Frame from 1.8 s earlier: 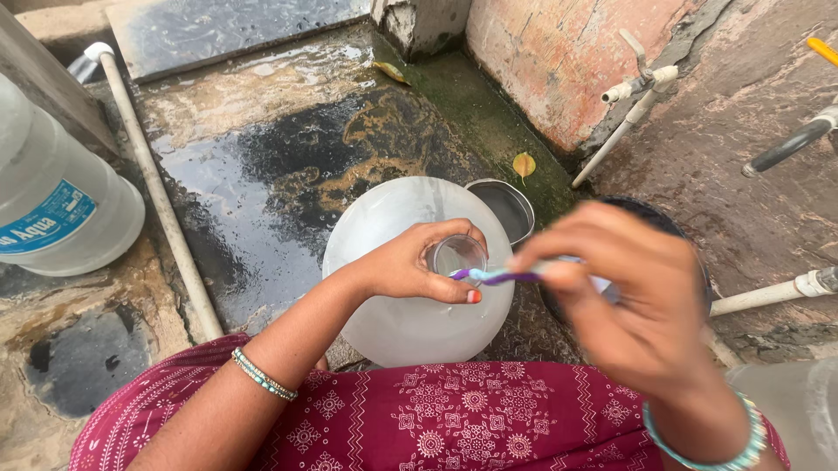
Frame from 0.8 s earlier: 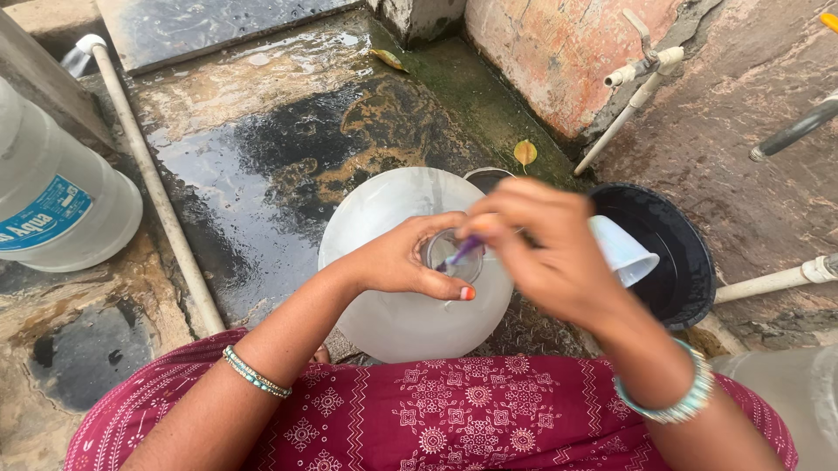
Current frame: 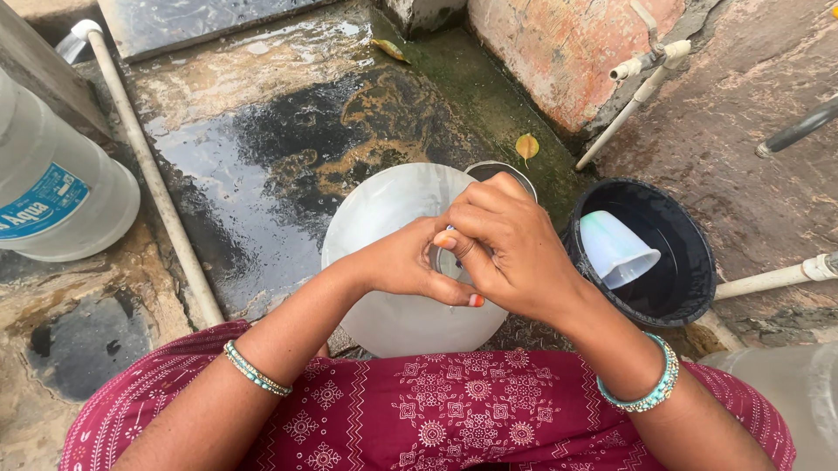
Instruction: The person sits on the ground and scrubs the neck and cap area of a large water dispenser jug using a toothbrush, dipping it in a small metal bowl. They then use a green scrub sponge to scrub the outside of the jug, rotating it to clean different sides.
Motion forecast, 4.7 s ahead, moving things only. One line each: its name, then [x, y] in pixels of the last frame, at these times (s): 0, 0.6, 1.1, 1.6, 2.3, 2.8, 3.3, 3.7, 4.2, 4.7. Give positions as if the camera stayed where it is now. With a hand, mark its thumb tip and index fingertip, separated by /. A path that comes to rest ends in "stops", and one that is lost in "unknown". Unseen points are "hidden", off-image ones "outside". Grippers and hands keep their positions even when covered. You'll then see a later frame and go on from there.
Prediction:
purple and teal toothbrush: [449, 230] [457, 240] [442, 258] [520, 284] [450, 266] [505, 276] [519, 279] [446, 266] [448, 269] [450, 271]
left hand: [468, 303]/[482, 252] [466, 296]/[483, 247] [465, 302]/[481, 258] [457, 300]/[478, 259] [452, 294]/[484, 248] [455, 296]/[473, 261] [458, 299]/[476, 260] [453, 303]/[481, 259] [453, 301]/[473, 270] [452, 299]/[478, 258]
right hand: [444, 239]/[448, 234] [466, 198]/[459, 220] [439, 240]/[441, 246] [556, 274]/[539, 274] [469, 255]/[473, 255] [548, 280]/[535, 279] [554, 271]/[542, 278] [458, 245]/[456, 248] [449, 257]/[445, 256] [459, 258]/[458, 254]

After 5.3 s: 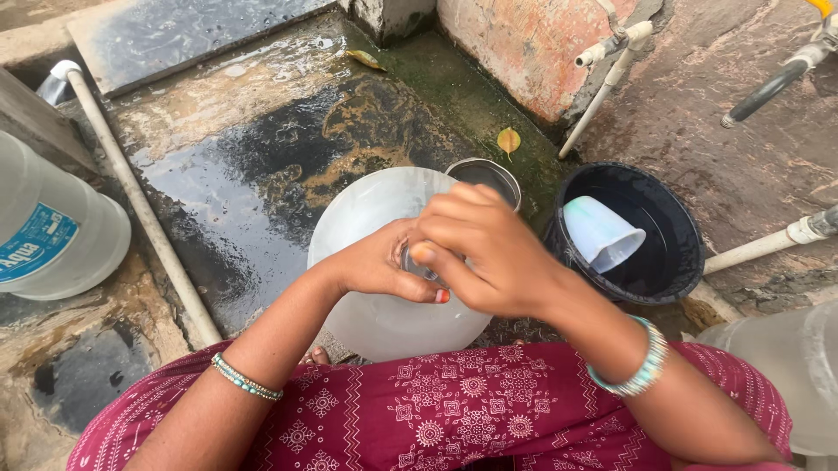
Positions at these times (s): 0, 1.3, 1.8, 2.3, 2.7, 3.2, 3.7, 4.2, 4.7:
purple and teal toothbrush: hidden [434, 268] [434, 269] [435, 270] [494, 263] [440, 209] [434, 221] [433, 263] [432, 228]
large translucent water jug: [405, 264] [405, 266] [406, 267] [405, 265] [406, 263] [392, 251] [377, 253] [392, 264] [386, 255]
left hand: [436, 297]/[458, 259] [440, 299]/[465, 252] [439, 297]/[460, 258] [434, 296]/[461, 250] [443, 287]/[460, 220] [443, 247]/[428, 184] [442, 284]/[443, 209] [453, 324]/[465, 254] [443, 299]/[457, 203]
right hand: [425, 257]/[428, 258] [417, 242]/[424, 242] [424, 264]/[429, 264] [446, 260]/[449, 254] [509, 260]/[508, 260] [464, 178]/[449, 194] [460, 189]/[438, 206] [428, 250]/[446, 242] [448, 188]/[433, 211]

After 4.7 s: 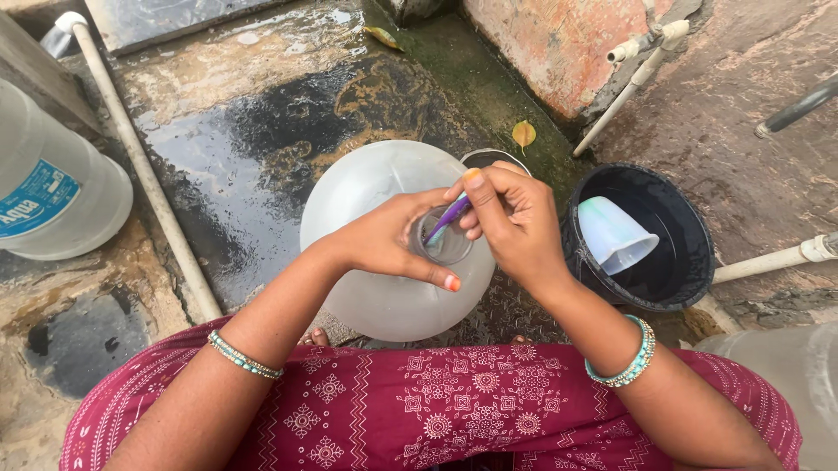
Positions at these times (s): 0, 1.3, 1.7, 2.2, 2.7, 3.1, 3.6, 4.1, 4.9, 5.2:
purple and teal toothbrush: [449, 216] [513, 231] [468, 228] [439, 239] [441, 236] [461, 246] [456, 221] [420, 204] [448, 211] [452, 200]
left hand: [454, 289]/[474, 193] [452, 272]/[464, 223] [447, 272]/[460, 224] [444, 279]/[468, 222] [444, 276]/[467, 225] [436, 277]/[450, 230] [430, 249]/[439, 208] [426, 232]/[439, 174] [475, 248]/[481, 208] [459, 248]/[465, 204]
right hand: [470, 177]/[451, 199] [585, 196]/[549, 212] [489, 191]/[474, 204] [442, 217]/[447, 225] [439, 213]/[437, 215] [497, 232]/[489, 230] [508, 189]/[476, 198] [423, 192]/[416, 182] [448, 188]/[452, 193] [467, 168]/[458, 182]

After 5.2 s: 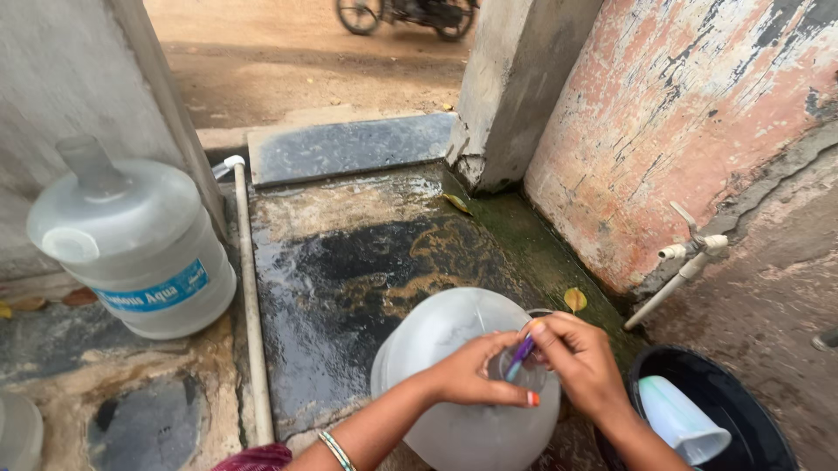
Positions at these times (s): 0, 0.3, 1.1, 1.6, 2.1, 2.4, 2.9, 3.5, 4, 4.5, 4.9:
purple and teal toothbrush: [521, 353] [539, 339] [533, 362] [530, 381] [518, 384] [519, 372] [513, 371] [512, 364] [505, 364] [499, 364] [493, 374]
left hand: [527, 402]/[532, 358] [540, 393]/[538, 350] [524, 408]/[532, 359] [526, 443]/[538, 391] [529, 438]/[537, 390] [525, 428]/[544, 366] [518, 418]/[539, 356] [516, 404]/[515, 367] [505, 440]/[521, 397] [500, 425]/[528, 363] [501, 448]/[526, 397]
right hand: [539, 327]/[527, 338] [573, 322]/[549, 326] [561, 341]/[540, 347] [537, 354]/[530, 369] [521, 360]/[519, 361] [527, 346]/[521, 352] [519, 344]/[515, 356] [519, 341]/[515, 349] [492, 375]/[501, 378] [515, 339]/[509, 353] [494, 384]/[493, 384]

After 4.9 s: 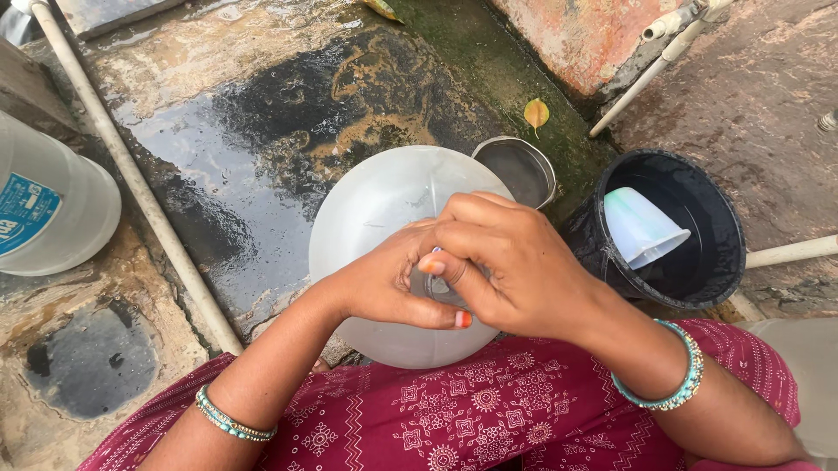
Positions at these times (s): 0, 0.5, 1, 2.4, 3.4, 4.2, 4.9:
purple and teal toothbrush: [436, 254] [506, 296] [525, 309] [489, 256] [558, 253] [492, 215] [556, 209]
left hand: [458, 324]/[481, 262] [455, 300]/[477, 244] [456, 284]/[475, 231] [475, 286]/[476, 212] [474, 283]/[484, 207] [469, 277]/[477, 198] [463, 275]/[469, 200]
right hand: [438, 268]/[438, 264] [547, 313]/[528, 301] [555, 327]/[539, 283] [514, 239]/[498, 235] [645, 212]/[597, 218] [525, 178]/[506, 189] [677, 141]/[630, 158]

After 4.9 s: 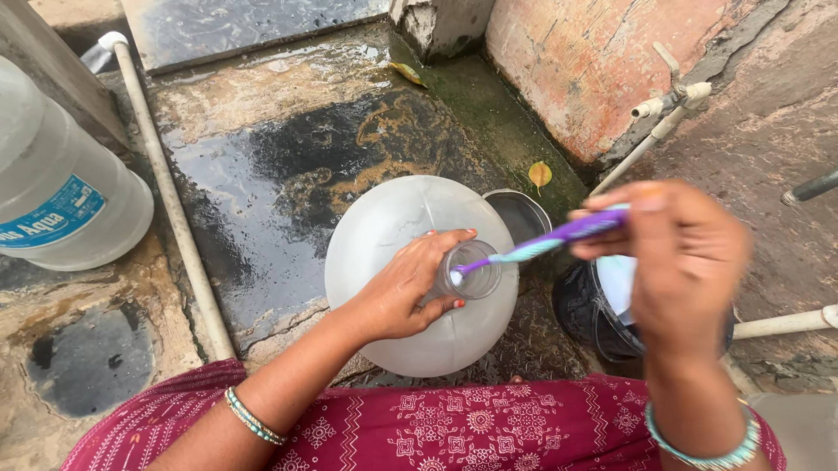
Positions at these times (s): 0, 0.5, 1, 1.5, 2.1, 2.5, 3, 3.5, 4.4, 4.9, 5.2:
purple and teal toothbrush: [543, 243] [521, 241] [478, 249] [471, 247] [474, 242] [476, 238] [470, 284] [481, 238] [511, 276] [521, 286] [515, 276]
left hand: [459, 306]/[470, 234] [448, 314]/[475, 242] [454, 312]/[473, 237] [443, 295]/[461, 232] [461, 338]/[478, 287] [466, 312]/[458, 228] [432, 329]/[467, 261] [451, 306]/[465, 233] [443, 333]/[469, 239] [455, 321]/[460, 240] [459, 314]/[458, 247]
right hand: [646, 193]/[608, 205] [589, 202]/[561, 210] [508, 222]/[494, 225] [502, 217]/[482, 231] [469, 294]/[479, 287] [510, 208]/[482, 222] [480, 253]/[475, 266] [516, 207]/[489, 221] [557, 250]/[533, 253] [581, 280]/[558, 275] [555, 232]/[528, 242]

